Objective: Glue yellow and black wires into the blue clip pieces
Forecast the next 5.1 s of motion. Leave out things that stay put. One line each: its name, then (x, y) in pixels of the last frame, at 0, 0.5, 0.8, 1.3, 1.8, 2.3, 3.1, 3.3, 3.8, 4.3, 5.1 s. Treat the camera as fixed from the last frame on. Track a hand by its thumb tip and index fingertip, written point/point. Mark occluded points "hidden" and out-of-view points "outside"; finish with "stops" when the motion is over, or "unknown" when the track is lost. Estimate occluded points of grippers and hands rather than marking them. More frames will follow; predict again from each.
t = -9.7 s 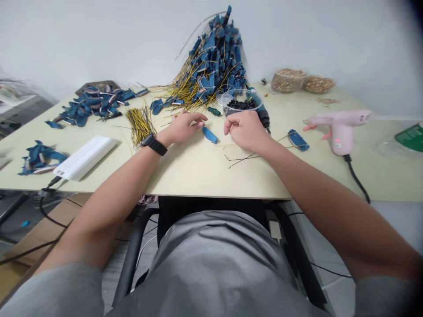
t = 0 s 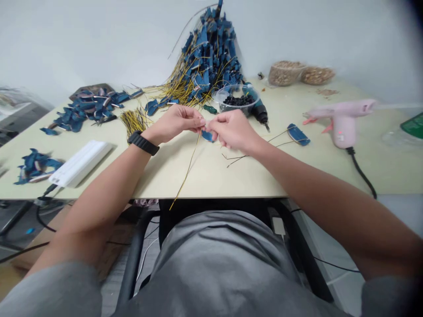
yellow and black wire pair: (190, 164) (173, 154) (173, 149) (174, 145) (175, 142) (176, 141) (177, 140) (176, 140) (175, 147) (173, 145) (170, 140)
left hand: (213, 124)/(202, 127) (212, 136)/(199, 141) (209, 136)/(202, 139) (211, 131)/(203, 134) (213, 130)/(203, 132) (215, 126)/(201, 127) (212, 128)/(201, 129) (209, 130)/(200, 131) (208, 137)/(201, 133) (203, 137)/(200, 135) (199, 130)/(194, 132)
right hand: (207, 125)/(208, 132) (201, 131)/(208, 129) (206, 129)/(211, 128) (207, 125)/(211, 128) (202, 126)/(216, 126) (203, 119)/(215, 124) (201, 121)/(216, 125) (202, 124)/(215, 127) (206, 126)/(214, 130) (207, 125)/(213, 132) (213, 125)/(214, 129)

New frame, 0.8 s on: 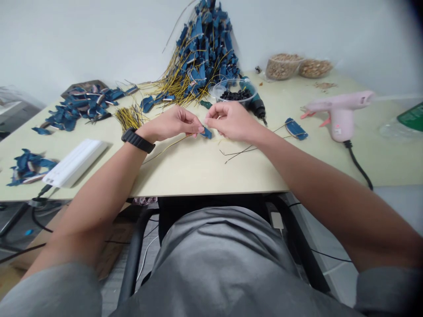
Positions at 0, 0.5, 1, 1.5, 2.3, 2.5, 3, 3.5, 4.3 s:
yellow and black wire pair: (169, 146) (171, 142) (172, 139) (173, 138) (173, 137) (172, 137) (171, 144) (170, 142) (166, 138)
left hand: (206, 133)/(199, 136) (208, 128)/(200, 130) (209, 126)/(200, 128) (211, 122)/(197, 123) (208, 124)/(198, 126) (206, 126)/(197, 128) (205, 133)/(198, 129) (200, 133)/(197, 131) (196, 127)/(191, 129)
right hand: (203, 125)/(208, 124) (204, 121)/(208, 124) (199, 122)/(213, 122) (199, 115)/(211, 120) (197, 117)/(213, 121) (199, 120)/(212, 123) (203, 122)/(211, 126) (203, 122)/(210, 128) (210, 121)/(211, 125)

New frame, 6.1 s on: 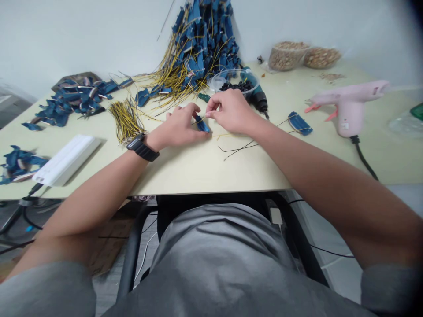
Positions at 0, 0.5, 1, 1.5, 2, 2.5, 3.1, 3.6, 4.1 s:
left hand: (206, 137)/(201, 114) (207, 142)/(201, 119) (211, 144)/(203, 122) (213, 144)/(203, 123) (209, 142)/(203, 124) (211, 144)/(204, 124) (210, 143)/(203, 126) (210, 144)/(207, 120) (211, 143)/(210, 122)
right hand: (203, 117)/(207, 116) (203, 118)/(207, 117) (206, 119)/(208, 120) (209, 118)/(206, 120) (210, 119)/(206, 120) (211, 119)/(208, 123) stops

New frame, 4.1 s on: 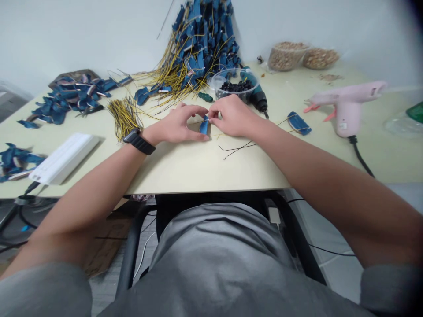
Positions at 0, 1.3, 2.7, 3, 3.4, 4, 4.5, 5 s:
left hand: (211, 143)/(209, 121) (205, 143)/(198, 132) (201, 147)/(204, 124) stops
right hand: (212, 120)/(207, 124) (211, 122)/(207, 124) (209, 126)/(205, 123) (210, 125)/(205, 122) (207, 125)/(204, 122) (212, 125)/(210, 130) (212, 126)/(211, 134) (214, 124)/(213, 133)

